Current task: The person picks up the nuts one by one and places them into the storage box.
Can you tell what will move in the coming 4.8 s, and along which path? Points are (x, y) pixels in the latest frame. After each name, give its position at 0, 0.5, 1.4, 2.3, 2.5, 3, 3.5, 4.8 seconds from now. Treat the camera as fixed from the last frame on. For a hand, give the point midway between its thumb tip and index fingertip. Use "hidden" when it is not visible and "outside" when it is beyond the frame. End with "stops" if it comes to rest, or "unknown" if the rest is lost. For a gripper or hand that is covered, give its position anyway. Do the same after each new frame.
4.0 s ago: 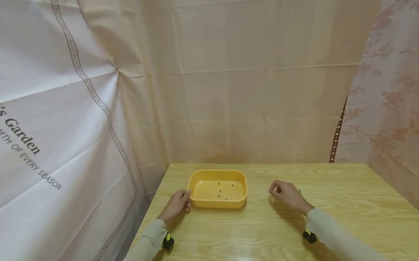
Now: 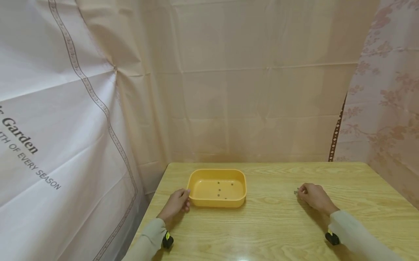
small metal nut: (298, 191) (291, 191) (278, 190) (267, 190) (263, 190) (257, 189) (252, 191) (242, 191)
right hand: (299, 193) (292, 191) (279, 190) (267, 190) (265, 190) (259, 190) (253, 191) (243, 193)

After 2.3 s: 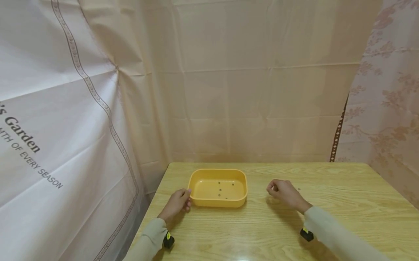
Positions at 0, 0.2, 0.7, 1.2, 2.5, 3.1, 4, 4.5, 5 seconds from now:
small metal nut: (268, 190) (264, 190) (259, 189) (253, 191) (243, 191) (217, 190) stops
right hand: (268, 190) (266, 190) (259, 190) (254, 191) (244, 193) (244, 195) (260, 192) (271, 193) (285, 194)

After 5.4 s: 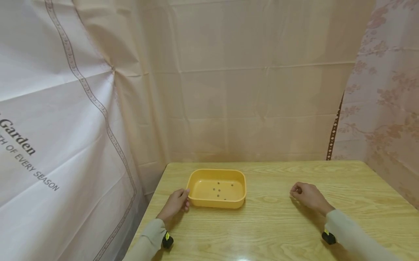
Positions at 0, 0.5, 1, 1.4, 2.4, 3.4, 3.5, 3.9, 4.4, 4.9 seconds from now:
small metal nut: (295, 190) (295, 190) (295, 190) (296, 191) (298, 193) (292, 190) (291, 190) (286, 190) (279, 189) (272, 188)
right hand: (291, 193) (297, 195) (296, 192) (295, 193) (300, 194) (293, 192) (291, 192) (286, 191) (280, 190) (273, 190)

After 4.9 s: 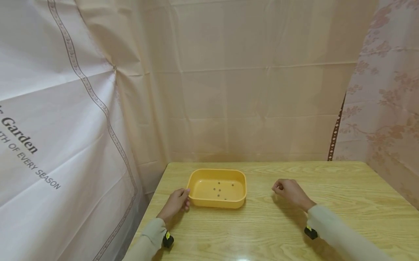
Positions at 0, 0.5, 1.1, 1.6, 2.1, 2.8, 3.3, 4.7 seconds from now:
small metal nut: (272, 188) (266, 189) (258, 190) (252, 190) (248, 189) (244, 189) (243, 190) (223, 198)
right hand: (274, 190) (267, 190) (259, 190) (253, 190) (249, 189) (245, 190) (244, 190) (256, 191)

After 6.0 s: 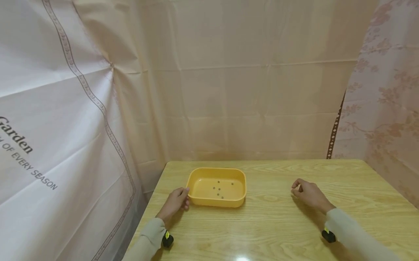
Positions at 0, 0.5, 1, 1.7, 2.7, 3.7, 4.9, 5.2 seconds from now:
small metal nut: (297, 186) (297, 186) (297, 186) (298, 189) (302, 190) (297, 187) (282, 184) (278, 182)
right hand: (292, 190) (298, 191) (298, 188) (298, 190) (304, 192) (298, 189) (282, 184) (279, 183)

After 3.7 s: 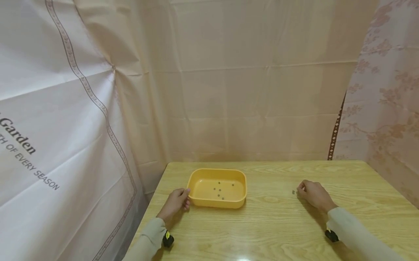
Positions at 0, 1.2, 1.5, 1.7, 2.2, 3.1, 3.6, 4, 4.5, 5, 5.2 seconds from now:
small metal nut: (298, 188) (283, 185) (279, 183) (275, 183) (270, 182) (262, 182) (256, 183) (252, 184) (248, 185) (245, 187) (244, 187)
right hand: (299, 190) (283, 185) (279, 184) (277, 184) (271, 183) (263, 183) (257, 184) (253, 185) (248, 186) (245, 188) (245, 189)

